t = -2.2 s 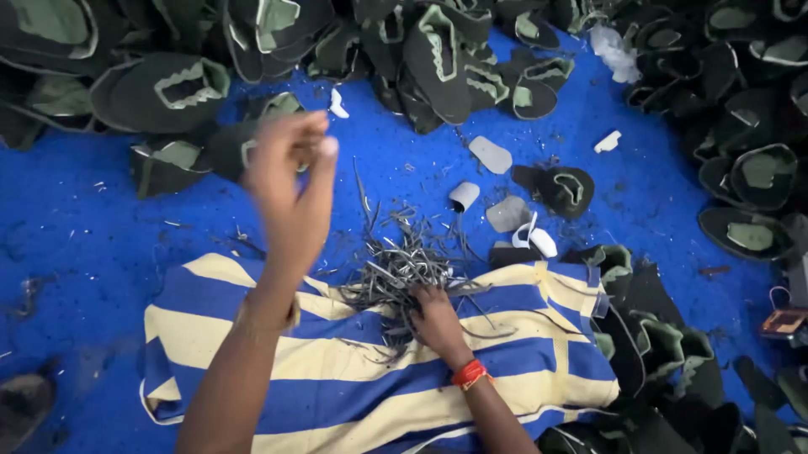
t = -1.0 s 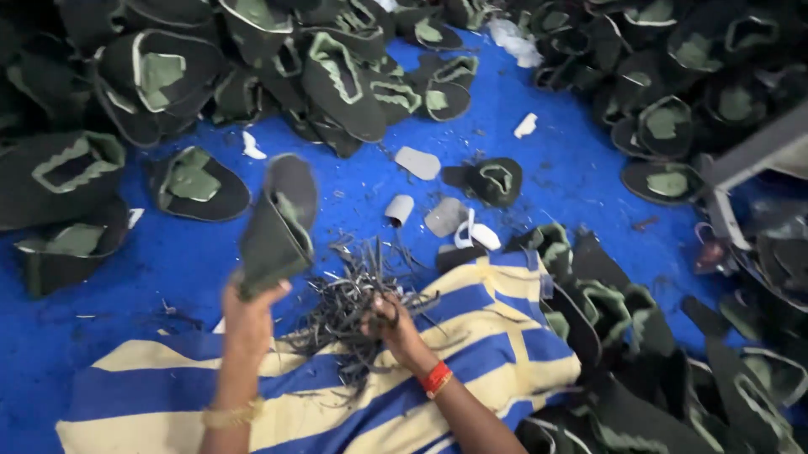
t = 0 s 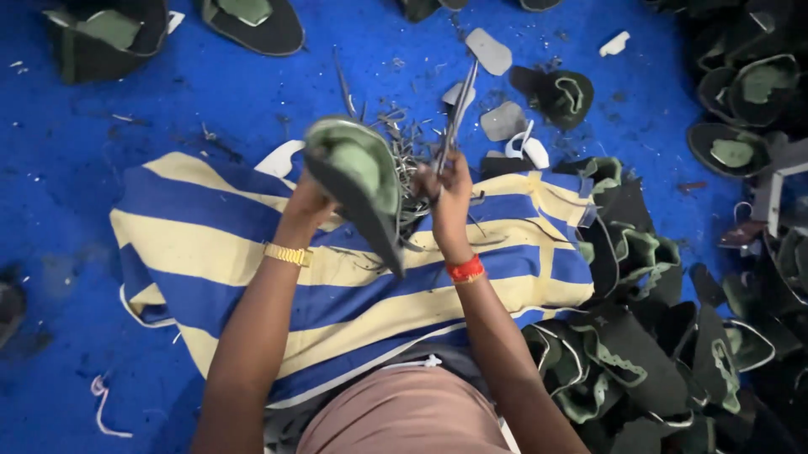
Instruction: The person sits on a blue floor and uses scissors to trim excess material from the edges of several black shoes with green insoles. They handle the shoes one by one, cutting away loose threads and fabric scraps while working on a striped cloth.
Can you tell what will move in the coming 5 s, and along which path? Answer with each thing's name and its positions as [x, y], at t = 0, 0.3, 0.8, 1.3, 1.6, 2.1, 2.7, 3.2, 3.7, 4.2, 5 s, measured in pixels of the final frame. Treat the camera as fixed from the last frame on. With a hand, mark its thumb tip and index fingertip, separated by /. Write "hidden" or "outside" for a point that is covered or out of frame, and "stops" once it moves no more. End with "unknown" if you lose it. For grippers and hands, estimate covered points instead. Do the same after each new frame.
metal scissors with dark handles: [451, 132] [398, 187] [386, 199] [381, 199] [391, 194] [400, 194] [423, 186] [415, 187] [407, 185] [401, 183] [385, 193]
black shoe upper with green lining: [356, 187] [318, 174] [320, 177] [328, 194] [329, 190] [341, 198] [357, 205] [272, 203] [287, 217] [282, 182] [333, 195]
left hand: [329, 152]/[344, 138] [271, 141]/[295, 126] [300, 158]/[303, 133] [304, 158]/[313, 150] [314, 147]/[319, 143] [318, 169]/[340, 156] [348, 182]/[361, 173] [331, 158]/[344, 152] [302, 156]/[313, 151] [265, 170]/[270, 156] [343, 175]/[332, 145]
right hand: [421, 171]/[433, 155] [395, 224]/[396, 206] [383, 231]/[401, 199] [388, 226]/[395, 202] [388, 218]/[403, 198] [395, 219]/[410, 198] [411, 201]/[406, 198] [400, 214]/[398, 207] [391, 217]/[395, 198] [387, 216]/[394, 190] [386, 228]/[404, 195]

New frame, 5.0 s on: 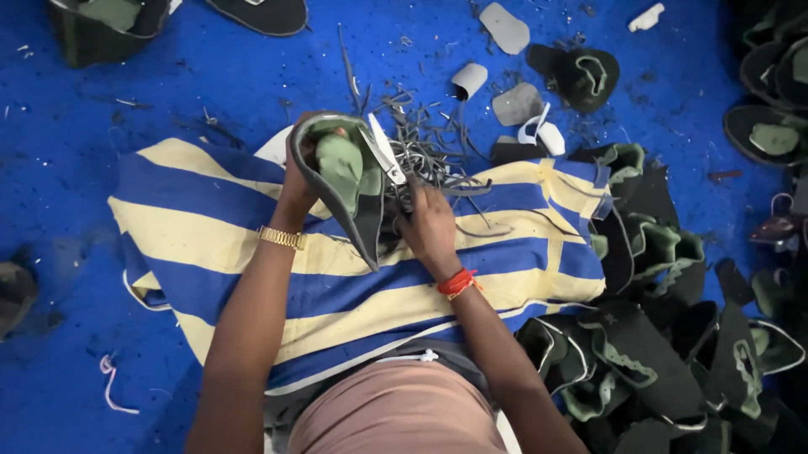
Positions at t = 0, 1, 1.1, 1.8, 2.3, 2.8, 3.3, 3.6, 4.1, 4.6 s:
metal scissors with dark handles: [395, 175] [402, 189] [397, 196] [393, 196] [422, 173] [406, 180] [414, 185] [428, 215] outside [509, 150]
black shoe upper with green lining: [340, 177] [304, 187] [312, 192] [305, 191] [368, 194] [354, 162] [365, 160] [379, 176] hidden hidden
left hand: [349, 156]/[339, 124] [294, 148]/[324, 141] [292, 149]/[323, 141] [294, 161]/[327, 154] [351, 174]/[363, 157] [328, 137]/[345, 128] [344, 159]/[338, 124] [357, 164]/[353, 123] [368, 157]/[361, 140] [361, 158]/[356, 143]
right hand: [395, 211]/[415, 177] [392, 214]/[411, 187] [386, 221]/[404, 194] [387, 219]/[398, 201] [409, 202]/[411, 205] [407, 210]/[421, 185] [434, 191]/[394, 201] [423, 201]/[406, 203] outside [499, 173]/[485, 165]

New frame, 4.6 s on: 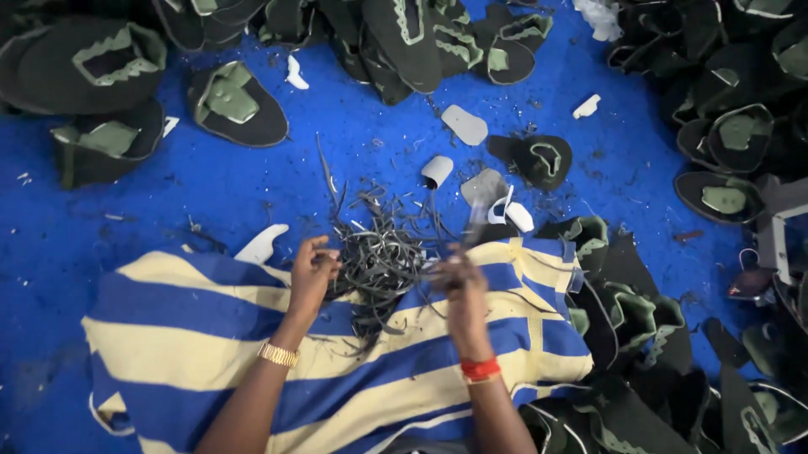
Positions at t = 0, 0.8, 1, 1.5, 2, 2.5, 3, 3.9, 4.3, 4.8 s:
metal scissors with dark handles: [470, 237] [395, 96] [395, 115] [384, 307] [409, 337] [414, 343] [439, 342] [414, 253] [363, 287] [349, 290]
black shoe upper with green lining: [404, 38] [385, 17] [378, 27] [310, 221] [322, 264] [332, 276] [333, 282] [235, 359] [271, 311] [281, 304]
black shoe upper with green lining: hidden hidden hidden [284, 165] [298, 229] stops
black shoe upper with green lining: hidden hidden hidden [309, 119] [307, 161] stops
black shoe upper with green lining: hidden hidden hidden [407, 56] [452, 182] stops
left hand: [334, 254]/[329, 240] [338, 249]/[336, 236] [339, 245]/[336, 234] [293, 227]/[282, 226] [304, 234]/[260, 217] [284, 232]/[280, 250] [276, 250]/[262, 239] [202, 275]/[223, 241] [252, 260]/[247, 232] [268, 260]/[254, 237]
right hand: [463, 260]/[450, 252] [391, 97]/[386, 107] [386, 131]/[385, 136] [388, 333]/[385, 325] [405, 376]/[401, 360] [409, 382]/[405, 364] [427, 377]/[422, 358] [403, 290]/[400, 288] [361, 322]/[382, 300] [369, 322]/[380, 293]

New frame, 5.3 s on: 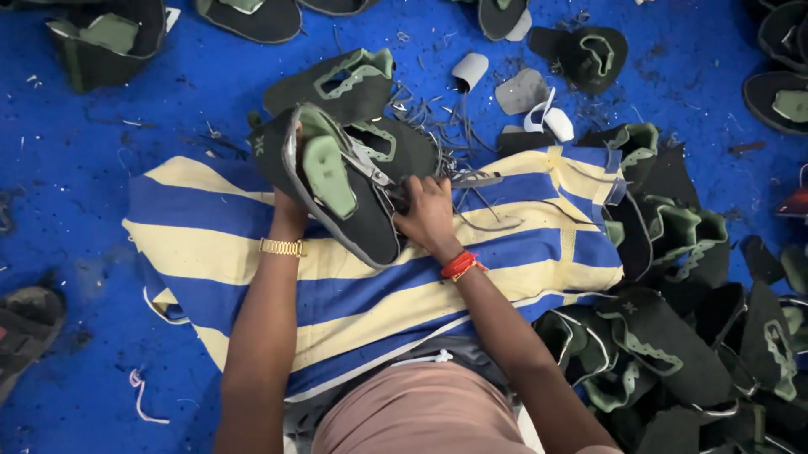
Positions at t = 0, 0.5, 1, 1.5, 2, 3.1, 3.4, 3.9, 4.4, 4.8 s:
black shoe upper with green lining: [326, 183] [335, 185] [346, 197] [342, 199] [339, 200] [324, 213] [323, 210] [315, 198] [303, 192] [292, 190]
left hand: [306, 160]/[293, 129] [304, 160]/[299, 132] [307, 157]/[311, 138] [321, 158]/[323, 136] [341, 178]/[336, 145] [310, 161]/[335, 148] [298, 161]/[324, 145] [288, 161]/[315, 144] [274, 181]/[300, 165] [267, 198]/[291, 181]
right hand: [396, 212]/[408, 188] [403, 210]/[412, 188] [405, 208]/[415, 189] [406, 205]/[417, 182] [395, 198]/[419, 182] [402, 207]/[415, 195] [389, 202]/[412, 202] [385, 207]/[409, 196] [376, 212]/[409, 203] [377, 208]/[403, 202]

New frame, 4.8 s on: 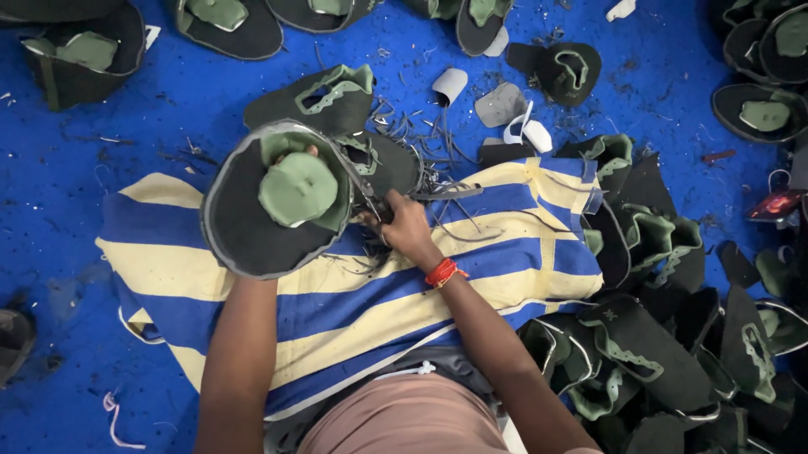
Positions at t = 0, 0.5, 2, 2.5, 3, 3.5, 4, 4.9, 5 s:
metal scissors with dark handles: [367, 194] [367, 195] [379, 179] stops
black shoe upper with green lining: [279, 199] [281, 203] [304, 185] [287, 175] [289, 172] [273, 163] [330, 179] [314, 164] [317, 162]
left hand: [254, 208]/[277, 191] [283, 180]/[302, 159] [292, 199]/[280, 170] [296, 193]/[278, 163] [295, 193]/[288, 169] [269, 170]/[282, 159] [317, 180]/[319, 164] [304, 157]/[306, 143] [310, 159]/[312, 147]
right hand: [364, 216]/[390, 209] [360, 217]/[388, 204] [388, 205]/[407, 184] [398, 212]/[406, 187] [398, 212]/[401, 190] [393, 211]/[402, 188] stops

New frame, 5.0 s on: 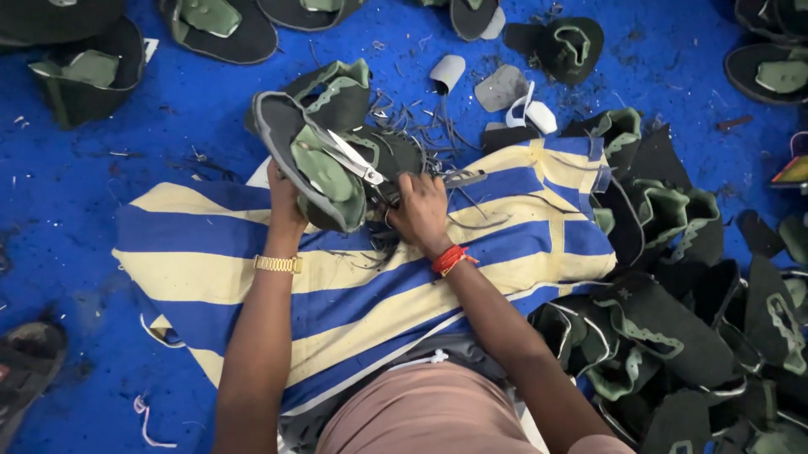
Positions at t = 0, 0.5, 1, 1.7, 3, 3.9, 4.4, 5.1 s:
metal scissors with dark handles: [374, 178] [373, 175] [375, 173] [379, 179] [382, 176] [391, 176] [399, 177] [409, 176]
black shoe upper with green lining: [311, 160] [315, 160] [315, 162] [323, 171] [315, 150] [339, 159] [346, 170] [334, 173]
left hand: [303, 157]/[305, 145] [306, 156]/[308, 143] [308, 162]/[311, 149] [325, 195]/[321, 158] [337, 183]/[334, 158] [351, 196]/[350, 167] [343, 205]/[352, 177] [326, 214]/[323, 191]
right hand: [388, 208]/[399, 183] [388, 204]/[400, 179] [389, 203]/[404, 179] [385, 205]/[401, 189] [383, 202]/[401, 192] [391, 195]/[412, 185] [397, 192]/[415, 179] [401, 183]/[421, 184]

